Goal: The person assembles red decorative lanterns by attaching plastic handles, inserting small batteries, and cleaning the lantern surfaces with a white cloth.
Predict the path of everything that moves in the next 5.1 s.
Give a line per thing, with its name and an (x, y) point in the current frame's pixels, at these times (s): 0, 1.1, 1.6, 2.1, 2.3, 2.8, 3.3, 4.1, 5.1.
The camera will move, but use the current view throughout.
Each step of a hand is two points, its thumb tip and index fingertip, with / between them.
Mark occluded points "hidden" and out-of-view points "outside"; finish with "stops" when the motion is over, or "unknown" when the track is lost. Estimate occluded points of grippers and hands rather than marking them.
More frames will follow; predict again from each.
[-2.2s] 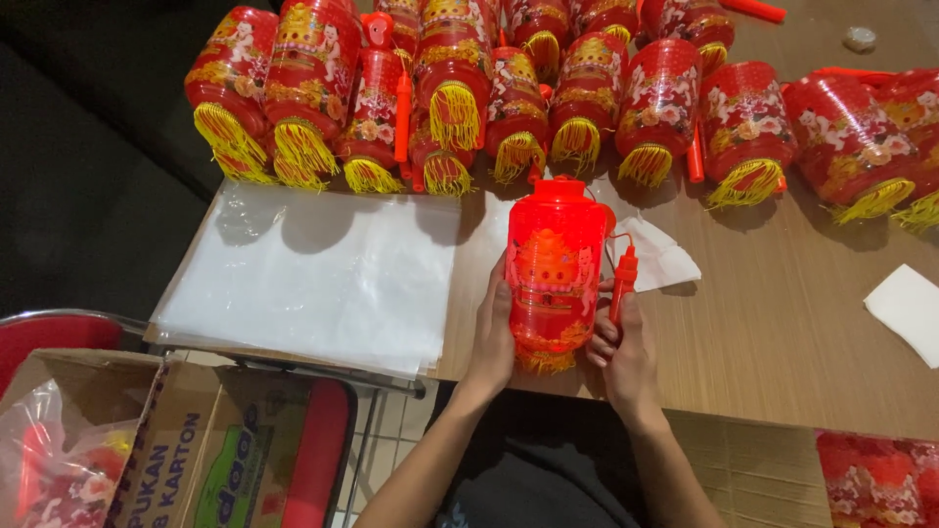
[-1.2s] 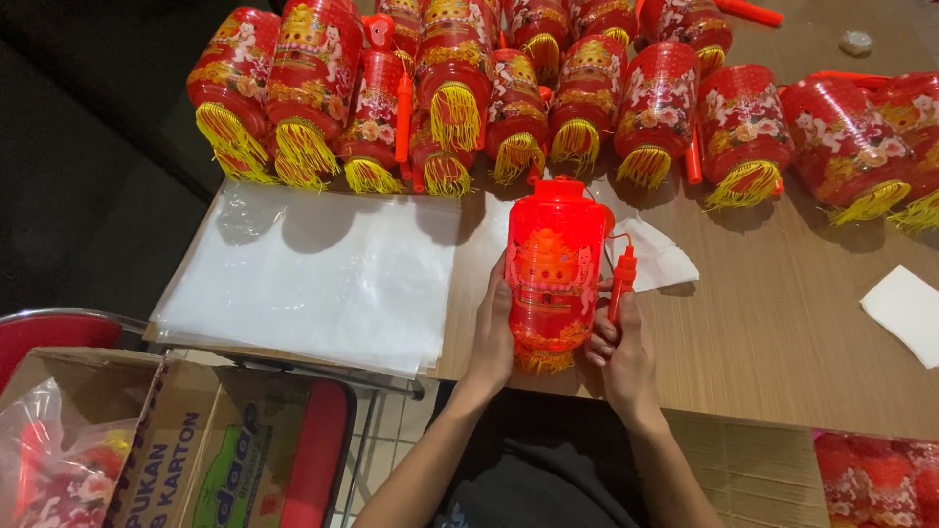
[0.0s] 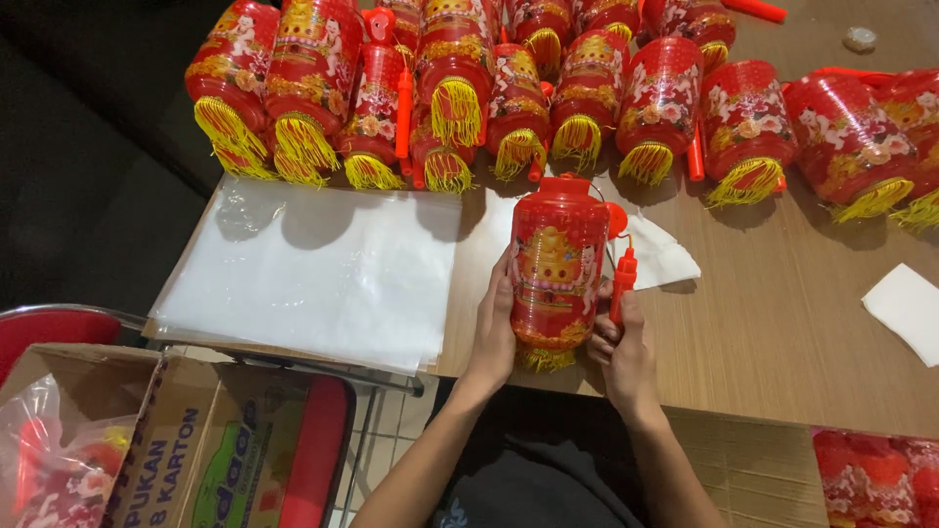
red lantern with yellow tassel: (558, 270) (465, 267) (453, 239) stops
red plastic lantern handle: (624, 283) (616, 311) (598, 322) (587, 319) stops
left hand: (508, 274)/(521, 236) (515, 315)/(507, 237) (558, 325)/(566, 302) (563, 329)/(554, 315) (561, 329)/(549, 313) (562, 325)/(540, 313) (560, 325)/(549, 311) stops
right hand: (631, 292)/(596, 295) (611, 325)/(610, 292) (587, 327)/(586, 304) (597, 321)/(587, 311) (597, 320)/(588, 309) (607, 324)/(583, 296) (579, 340)/(572, 305) (587, 323)/(583, 288) (579, 332)/(584, 289)

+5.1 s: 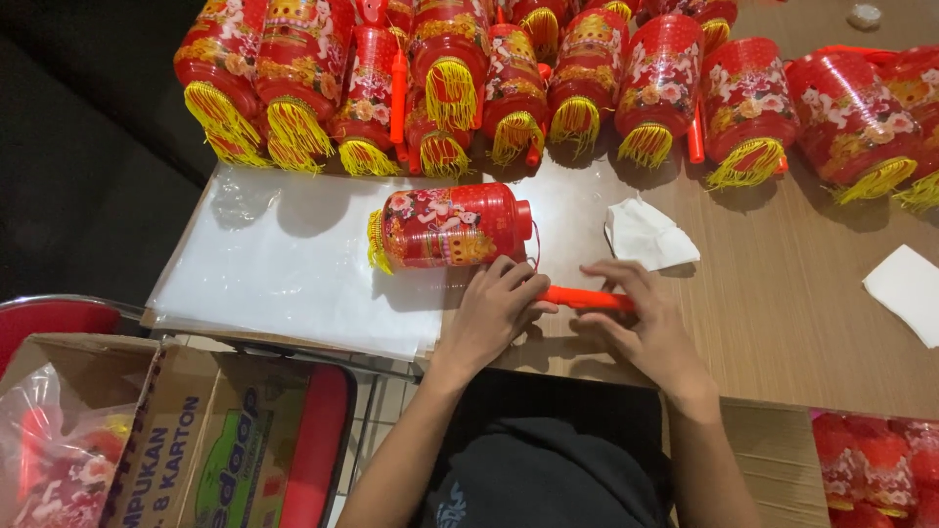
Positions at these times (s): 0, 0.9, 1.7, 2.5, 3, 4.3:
red plastic lantern handle: (588, 299) (612, 293) (556, 287) (551, 278) (551, 278) (612, 286)
small blue and white battery: hidden hidden (638, 299) (627, 288) (610, 287) (610, 287)
small blue and white battery: hidden hidden (614, 289) (641, 299) (646, 278) hidden
left hand: (555, 306)/(547, 293) (559, 321)/(563, 287) (541, 302)/(537, 277) (542, 289)/(534, 266) (541, 290)/(534, 267) (565, 336)/(546, 315)
right hand: (578, 317)/(583, 274) (600, 307)/(628, 261) (600, 303)/(603, 287) (599, 287)/(608, 275) (635, 289)/(649, 261) (609, 300)/(620, 272)

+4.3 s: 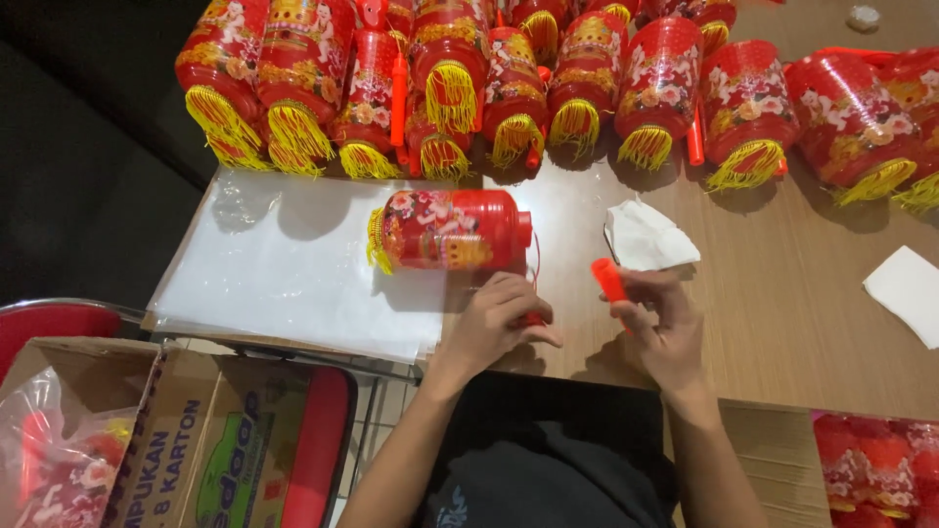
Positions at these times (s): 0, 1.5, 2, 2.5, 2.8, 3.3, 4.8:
red lantern with yellow tassel: (450, 230) (450, 230) (450, 230) (450, 230) (450, 230) (450, 230) (460, 211)
red plastic lantern handle: (613, 289) (581, 299) (587, 302) (585, 304) (582, 297) (582, 304) (629, 260)
left hand: (566, 338)/(547, 317) (550, 299)/(558, 280) (550, 302)/(557, 284) (550, 304)/(560, 286) (549, 301)/(554, 282) (555, 306)/(560, 288) (443, 256)/(471, 185)
right hand: (610, 303)/(621, 275) (582, 319)/(590, 284) (586, 313)/(597, 292) (599, 305)/(596, 307) (591, 311)/(609, 292) (607, 303)/(600, 313) (676, 274)/(631, 268)

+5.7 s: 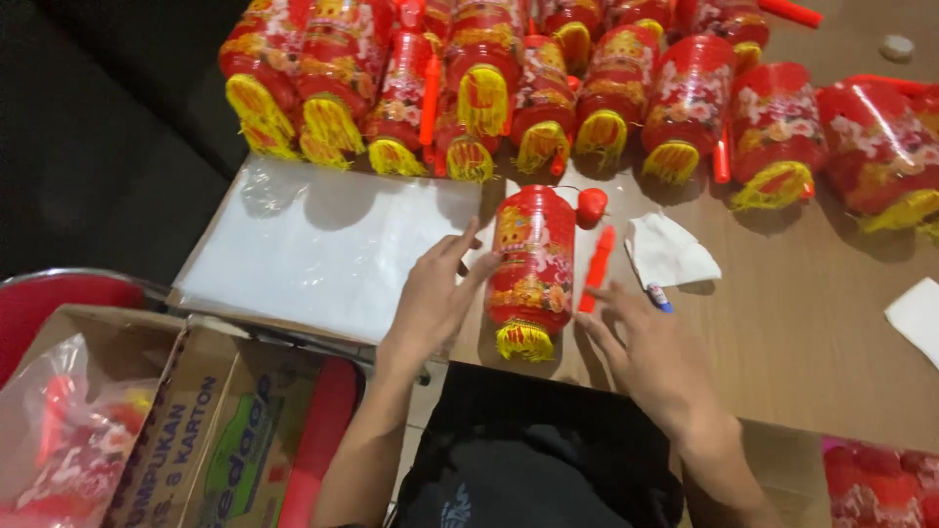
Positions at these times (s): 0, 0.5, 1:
left hand: (502, 250)/(480, 222) (377, 266)/(380, 235) (394, 263)/(402, 250)
right hand: (580, 315)/(589, 296) (442, 288)/(431, 255) (409, 265)/(416, 256)

